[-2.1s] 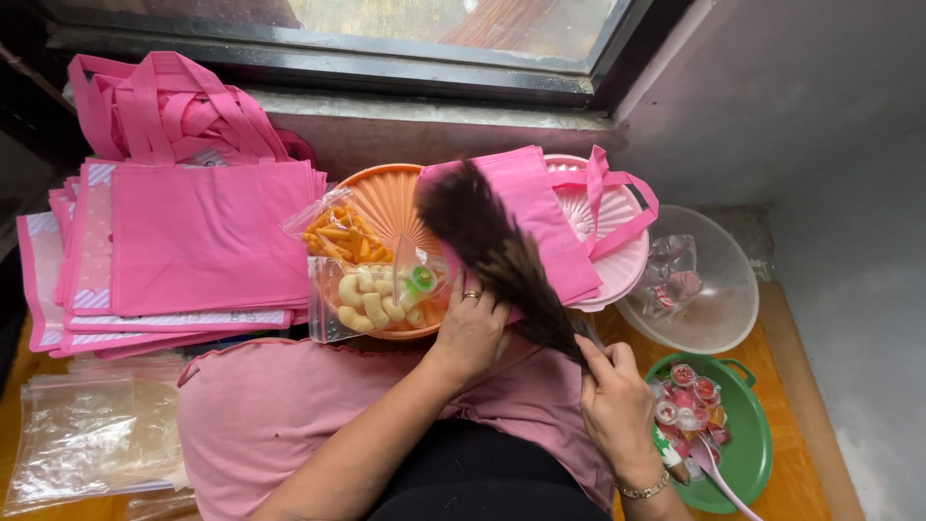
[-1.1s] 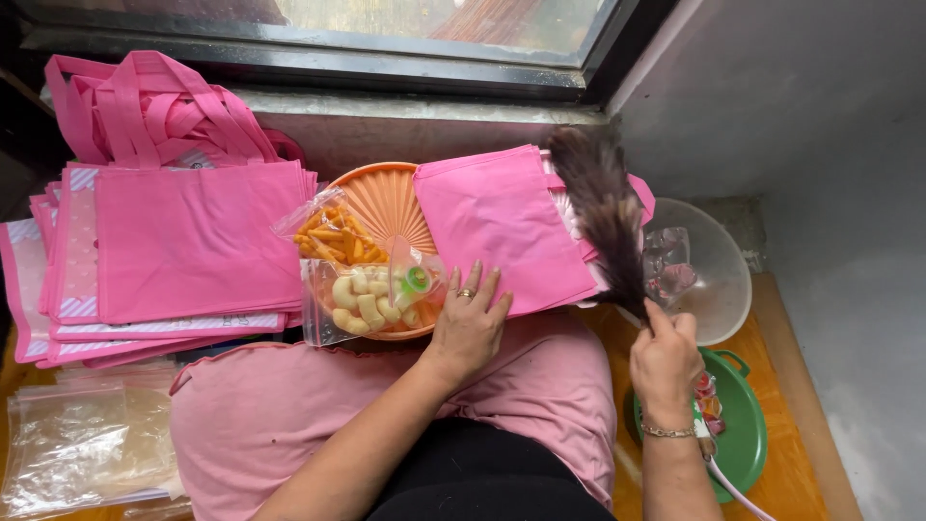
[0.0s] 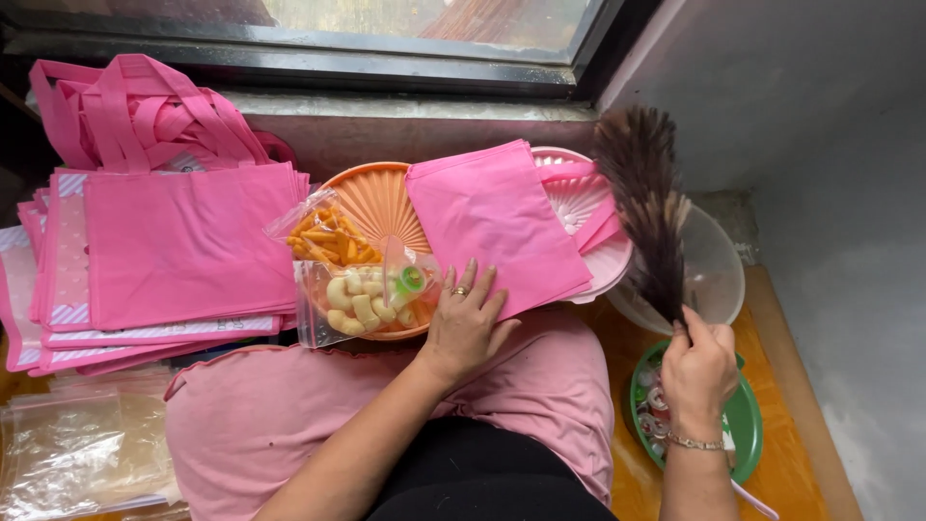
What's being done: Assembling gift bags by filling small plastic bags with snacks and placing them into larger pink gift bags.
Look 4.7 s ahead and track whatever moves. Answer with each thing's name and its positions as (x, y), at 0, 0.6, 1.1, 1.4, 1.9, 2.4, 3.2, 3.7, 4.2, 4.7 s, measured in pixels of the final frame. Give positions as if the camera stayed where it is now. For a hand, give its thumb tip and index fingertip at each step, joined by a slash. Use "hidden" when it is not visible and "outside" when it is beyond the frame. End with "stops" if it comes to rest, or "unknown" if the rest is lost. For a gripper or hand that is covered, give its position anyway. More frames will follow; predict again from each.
brown feather duster: (650, 220) (627, 220) (585, 267) (632, 252) (678, 235) (608, 222) (510, 275) (556, 266) (543, 265) (599, 260)
pink LOL Surprise gift bag: (498, 229) (500, 232) (494, 229) (504, 231) (506, 229) (497, 230) (505, 220) (483, 241) (464, 229) (497, 221)
left hand: (518, 320)/(506, 290) (495, 293)/(493, 298) (482, 270)/(481, 279) (480, 271)/(484, 278) (499, 312)/(500, 263) (490, 315)/(506, 292) (491, 311)/(498, 309) (492, 302)/(503, 287) (472, 245)/(471, 263) (500, 276)/(513, 267)
right hand: (679, 329)/(684, 311) (659, 328)/(663, 309) (660, 376)/(649, 342) (673, 378)/(677, 354) (708, 354)/(712, 335) (663, 341)/(658, 312) (612, 344)/(597, 320) (645, 365)/(629, 330) (644, 387)/(630, 355) (669, 373)/(662, 348)

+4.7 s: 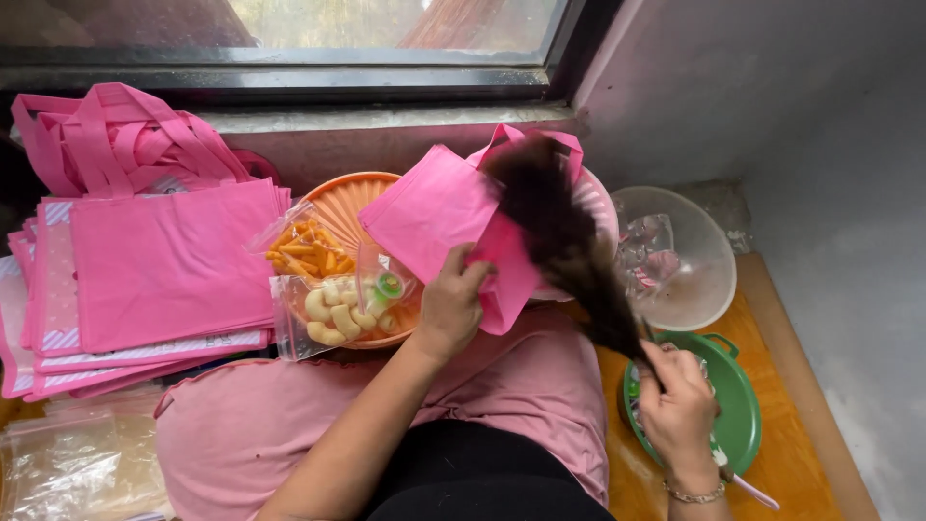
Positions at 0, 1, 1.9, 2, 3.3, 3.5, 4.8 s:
brown feather duster: (576, 258) (735, 193) (506, 265) (653, 221) hidden hidden hidden
pink LOL Surprise gift bag: (470, 224) (413, 129) (530, 247) (517, 248) (509, 248) (511, 246) (518, 285)
left hand: (476, 279)/(488, 270) (385, 116)/(405, 151) (453, 289)/(456, 284) (458, 284)/(456, 287) (470, 301)/(427, 257) (465, 303)/(431, 258) (574, 205)/(530, 236)
right hand: (651, 367)/(642, 342) (739, 306)/(747, 282) (610, 355)/(594, 320) (693, 327)/(688, 301) (602, 322)/(604, 312) (644, 277)/(635, 272) (559, 296)/(600, 272)

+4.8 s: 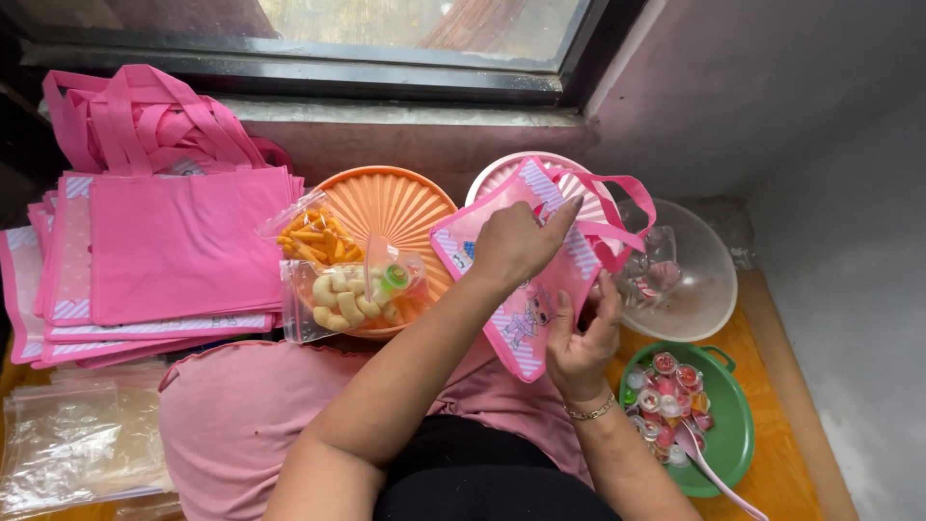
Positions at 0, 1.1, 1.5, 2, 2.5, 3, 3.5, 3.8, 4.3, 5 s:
pink LOL Surprise gift bag: (524, 282) (522, 209) (573, 216) (540, 245) (550, 347) (542, 306) (525, 319) (532, 326) (542, 343) (538, 369)
left hand: (583, 206)/(537, 236) (554, 260)/(557, 261) (475, 216)/(474, 209) (467, 249)/(483, 205) (541, 269)/(550, 268) (512, 226)/(504, 237) (490, 226)/(476, 234) (497, 238)/(516, 247) (528, 221)/(509, 277) (501, 258)/(514, 312)
right hand: (563, 295)/(604, 274) (565, 262)/(573, 240) (654, 255)/(656, 255) (620, 268)/(610, 262) (618, 274)/(600, 266) (586, 393)/(593, 324) (625, 374)/(621, 314) (613, 309)/(611, 287) (645, 251)/(640, 257) (703, 289)/(698, 336)

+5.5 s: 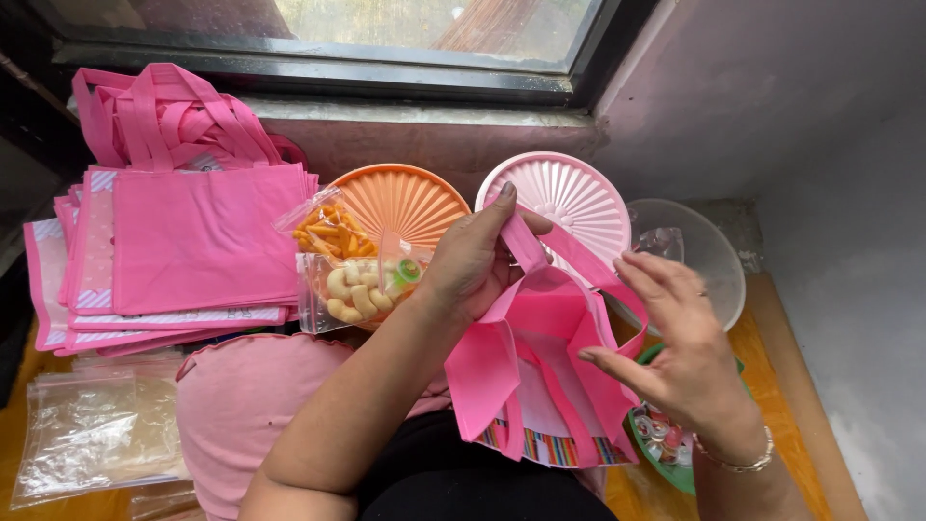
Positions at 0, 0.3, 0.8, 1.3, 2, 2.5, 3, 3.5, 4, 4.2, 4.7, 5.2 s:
pink LOL Surprise gift bag: (543, 362) (553, 360) (560, 370) (540, 367) (545, 347) (581, 279) (580, 222) (650, 211) (550, 257) (538, 230) (526, 205) (516, 225)
left hand: (510, 189)/(546, 224) (518, 241)/(484, 290) (580, 288)/(582, 264) (557, 256)/(584, 250) (520, 246)/(550, 246) (534, 193)/(571, 133) (637, 260)/(667, 238) (631, 383)/(661, 349) (511, 197)/(545, 157) (490, 211)/(536, 149) (464, 194)/(498, 108) (463, 210)/(500, 144)
right hand: (584, 354)/(617, 260) (636, 314)/(605, 303) (597, 278)/(598, 250) (571, 358)/(568, 327) (637, 422)/(645, 434) (689, 477)/(684, 395) (554, 289)/(540, 281) (450, 220)/(445, 206) (644, 370)/(625, 347) (631, 398)/(630, 387) (611, 405)/(606, 386) (607, 448)/(606, 440)

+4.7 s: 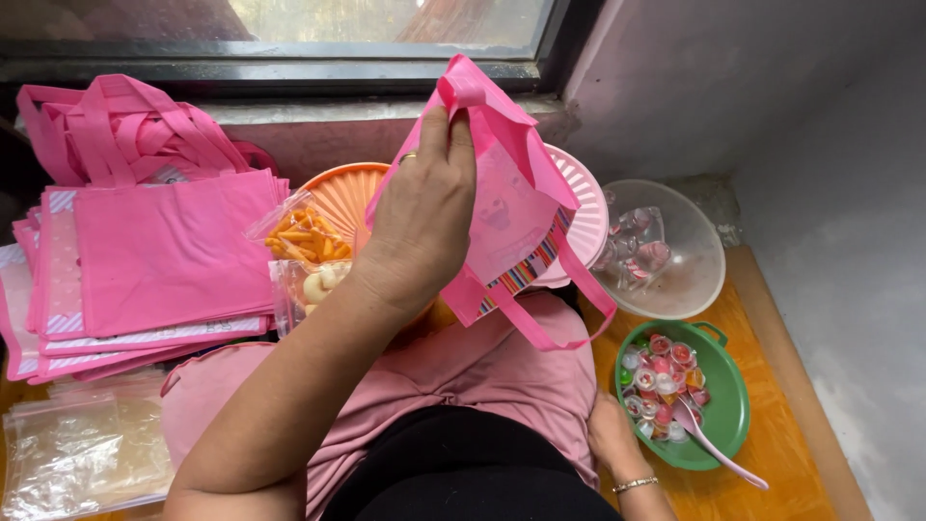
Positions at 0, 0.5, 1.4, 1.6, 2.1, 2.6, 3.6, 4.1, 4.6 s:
brown feather duster: hidden hidden (814, 321) (702, 224) (549, 288) (583, 360) (607, 364) hidden hidden
pink LOL Surprise gift bag: (495, 203) (487, 223) (497, 221) (493, 218) (445, 151) (552, 188) (605, 248) (605, 287) (589, 322)
left hand: (432, 196)/(458, 106) (433, 212)/(464, 142) (443, 216)/(470, 137) (446, 193)/(473, 126) (477, 163)/(495, 116) (617, 283)/(637, 263) (563, 141)/(561, 88) (598, 173)/(653, 113) (653, 326)/(699, 267)
right hand: (603, 390)/(597, 371) (603, 432)/(602, 423) (643, 415)/(640, 414) (652, 425)/(647, 395) (592, 432)/(594, 428) (577, 386)/(576, 391) (639, 446)/(638, 428) unknown

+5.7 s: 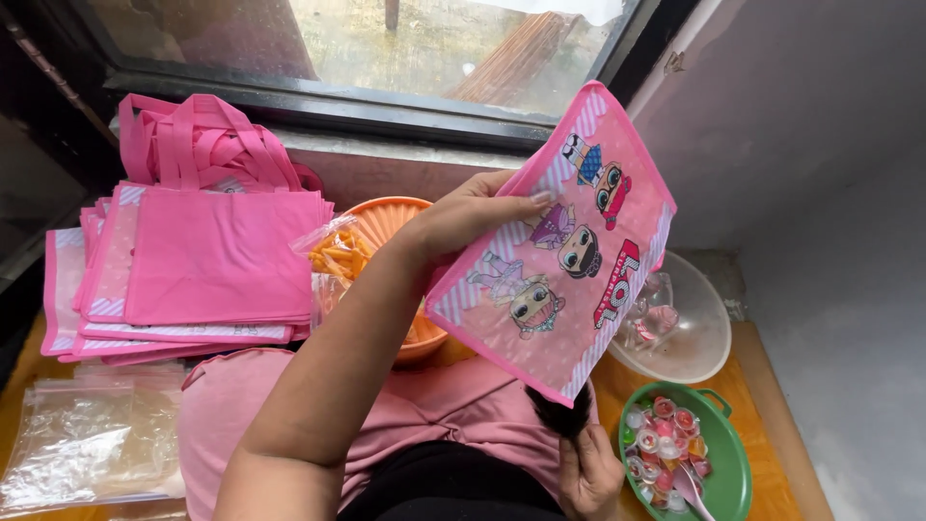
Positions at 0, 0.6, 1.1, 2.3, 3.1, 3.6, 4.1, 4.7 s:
brown feather duster: (560, 410) hidden hidden (553, 321) hidden hidden hidden (577, 352)
pink LOL Surprise gift bag: (561, 249) (623, 296) (553, 306) hidden (474, 202) (498, 291) (477, 319) (480, 246)
left hand: (548, 205)/(566, 200) (559, 324)/(583, 185) (524, 203)/(541, 133) unknown
right hand: (568, 441)/(574, 421) (590, 421)/(575, 434) (597, 424)/(585, 416) (598, 369)/(590, 336) unknown

